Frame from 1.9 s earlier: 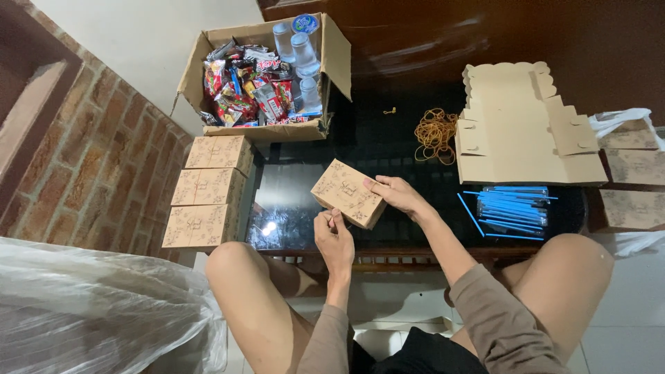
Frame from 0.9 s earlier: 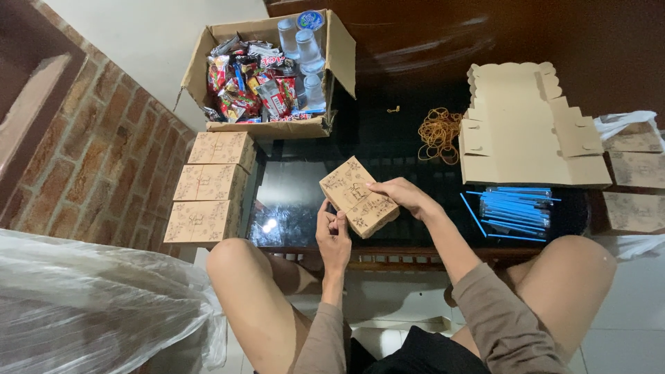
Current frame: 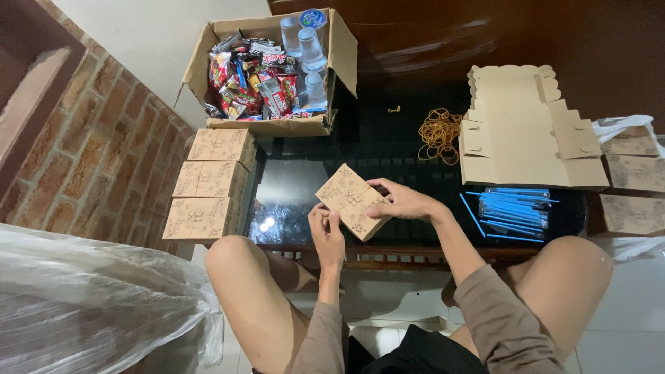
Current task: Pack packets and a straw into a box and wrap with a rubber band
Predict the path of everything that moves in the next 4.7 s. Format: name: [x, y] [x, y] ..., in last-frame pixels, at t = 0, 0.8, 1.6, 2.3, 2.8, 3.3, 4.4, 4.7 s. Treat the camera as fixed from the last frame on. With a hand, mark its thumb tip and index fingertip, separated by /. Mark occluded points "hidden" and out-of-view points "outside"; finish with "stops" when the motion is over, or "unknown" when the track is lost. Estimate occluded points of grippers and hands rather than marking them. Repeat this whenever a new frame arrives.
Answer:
thin rubber band: [326, 217] [345, 207] [359, 196] [360, 195] hidden hidden hidden hidden
left hand: [334, 210]/[335, 223] [353, 213]/[339, 218] [353, 213]/[338, 220] [350, 214]/[330, 213] [336, 188]/[312, 171] [329, 178]/[341, 165] [343, 204]/[325, 195] [342, 207]/[323, 197]
right hand: [363, 217]/[365, 185] [354, 196]/[357, 192] [374, 180]/[376, 178] [379, 193]/[377, 190] [393, 195]/[422, 180] [376, 207]/[402, 186] [378, 196]/[387, 173] [376, 197]/[386, 177]

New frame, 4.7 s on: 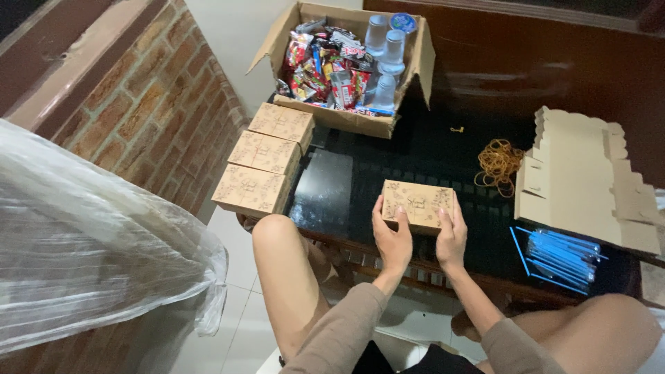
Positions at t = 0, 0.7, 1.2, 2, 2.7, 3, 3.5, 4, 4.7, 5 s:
floral printed kraft box: [418, 206] [407, 208] [399, 194] [338, 129] [335, 134] [336, 133] [344, 141] stops
left hand: [402, 211]/[383, 197] [395, 212]/[377, 198] [382, 196]/[368, 177] [323, 128]/[313, 115] [327, 134]/[314, 122] [337, 141]/[318, 127] [438, 194]/[425, 170] [546, 229]/[547, 209] [559, 220]/[548, 198] [554, 217]/[546, 197]
right hand: [439, 210]/[450, 193] [432, 211]/[437, 192] [429, 200]/[435, 184] [363, 136]/[372, 124] [353, 138]/[367, 129] [355, 139]/[368, 131] [461, 181]/[454, 164] [564, 231]/[573, 214] [578, 217]/[574, 213] [596, 205]/[583, 216]

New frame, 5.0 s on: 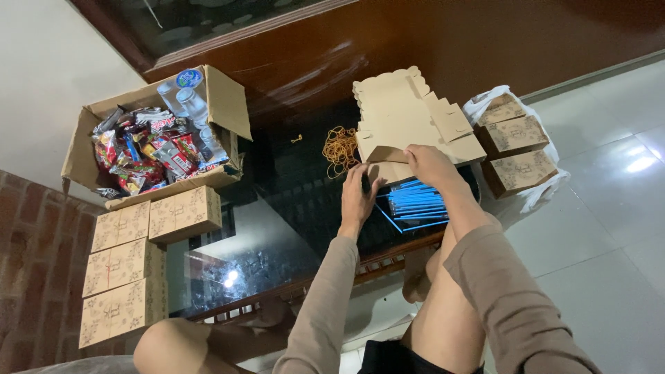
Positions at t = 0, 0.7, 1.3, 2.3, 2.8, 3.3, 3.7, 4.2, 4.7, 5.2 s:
right hand: [405, 151]/[407, 162] [402, 158]/[409, 160] [398, 169]/[404, 167] [414, 140]/[418, 154] [402, 168]/[401, 154] [381, 174]/[374, 148] [384, 174]/[380, 148] [421, 133]/[425, 137] [398, 134]/[407, 149] [398, 160]/[410, 159]

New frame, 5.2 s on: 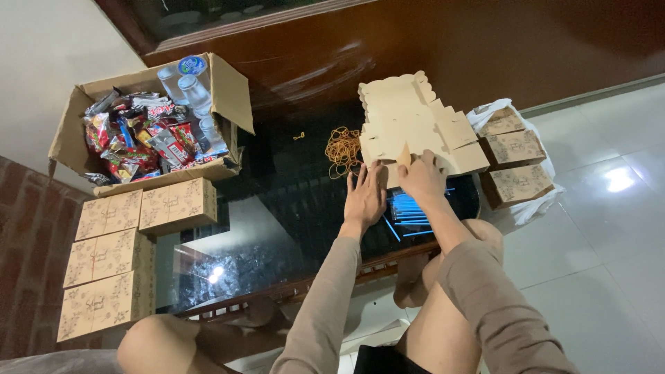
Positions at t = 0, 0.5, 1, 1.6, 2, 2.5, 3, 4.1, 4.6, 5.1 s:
flat scalloped cardboard box blank: [409, 124] [410, 124] [410, 125] [410, 129] [404, 130] [411, 125] [399, 122] [402, 121] [392, 125] [299, 174]
left hand: [384, 189]/[383, 165] [383, 188]/[381, 166] [383, 189]/[382, 166] [384, 190]/[377, 164] [383, 188]/[379, 165] [383, 187]/[377, 165] [382, 189]/[378, 166] [383, 190]/[390, 164] [383, 190]/[382, 167] [241, 178]/[275, 177]
right hand: [403, 164]/[414, 164] [404, 168]/[418, 160] [430, 157]/[442, 161] [431, 163]/[442, 147] [416, 179]/[421, 147] [441, 159]/[456, 138] [414, 167]/[419, 146] [410, 164]/[415, 161] [406, 160]/[404, 157] [309, 236]/[294, 232]

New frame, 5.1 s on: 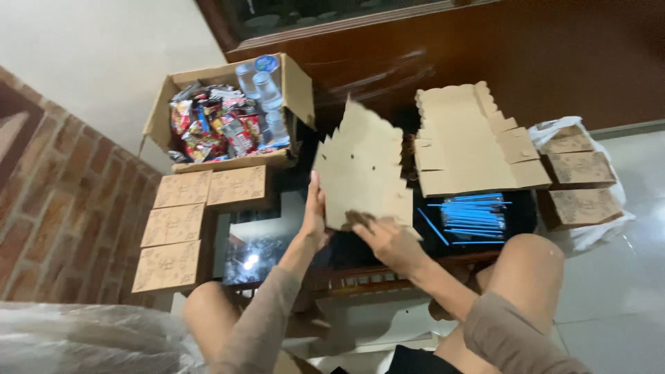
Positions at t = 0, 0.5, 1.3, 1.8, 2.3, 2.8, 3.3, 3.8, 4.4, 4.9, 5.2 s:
flat scalloped cardboard box blank: [363, 171] [337, 205] [336, 206] [334, 206] [336, 207] [336, 209] [332, 203] stops
left hand: [314, 167]/[338, 172] [291, 237]/[275, 226] [336, 243]/[325, 219] [344, 250]/[333, 215] [345, 261]/[319, 217] [341, 282]/[333, 224] [315, 251]/[318, 230] [302, 243]/[306, 216] [352, 255]/[348, 232] [358, 262]/[344, 227] [358, 262]/[345, 226]
right hand: [365, 231]/[351, 225] [333, 265]/[340, 256] [341, 254]/[353, 219] [343, 257]/[342, 220] [345, 263]/[360, 215] [353, 284]/[358, 220] [376, 245]/[369, 240] [378, 228]/[374, 208] [350, 248]/[337, 226] [353, 243]/[371, 212] [354, 242]/[369, 212]

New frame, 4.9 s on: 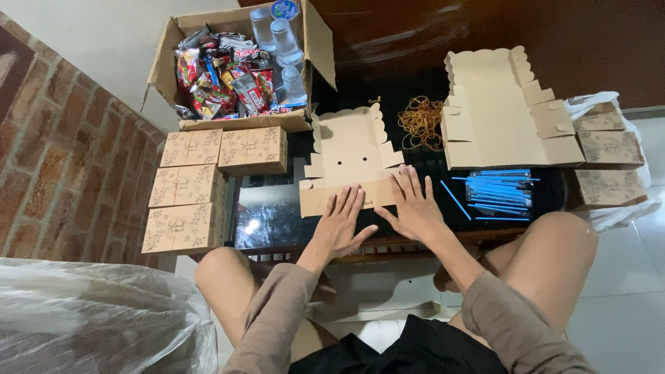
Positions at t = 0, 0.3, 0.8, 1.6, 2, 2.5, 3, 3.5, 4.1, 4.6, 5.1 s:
flat scalloped cardboard box blank: [352, 167] [353, 166] [353, 165] [368, 161] [365, 162] [361, 163] [357, 161] [362, 162] [365, 180] stops
left hand: [377, 228]/[363, 192] [377, 229]/[364, 191] [385, 239]/[373, 198] [382, 245]/[365, 196] [378, 228]/[355, 189] [353, 208]/[348, 194] [351, 198]/[345, 197] [334, 196]/[336, 191] [330, 197]/[318, 180] [347, 200]/[339, 181] [345, 199]/[335, 178]
right hand: [373, 210]/[391, 178] [374, 209]/[389, 178] [385, 201]/[393, 178] [366, 220]/[366, 192] [385, 203]/[402, 175] [373, 210]/[391, 181] [390, 201]/[391, 177] [414, 192]/[401, 183] [414, 182]/[419, 180] [378, 208]/[375, 180] [394, 197]/[401, 172]

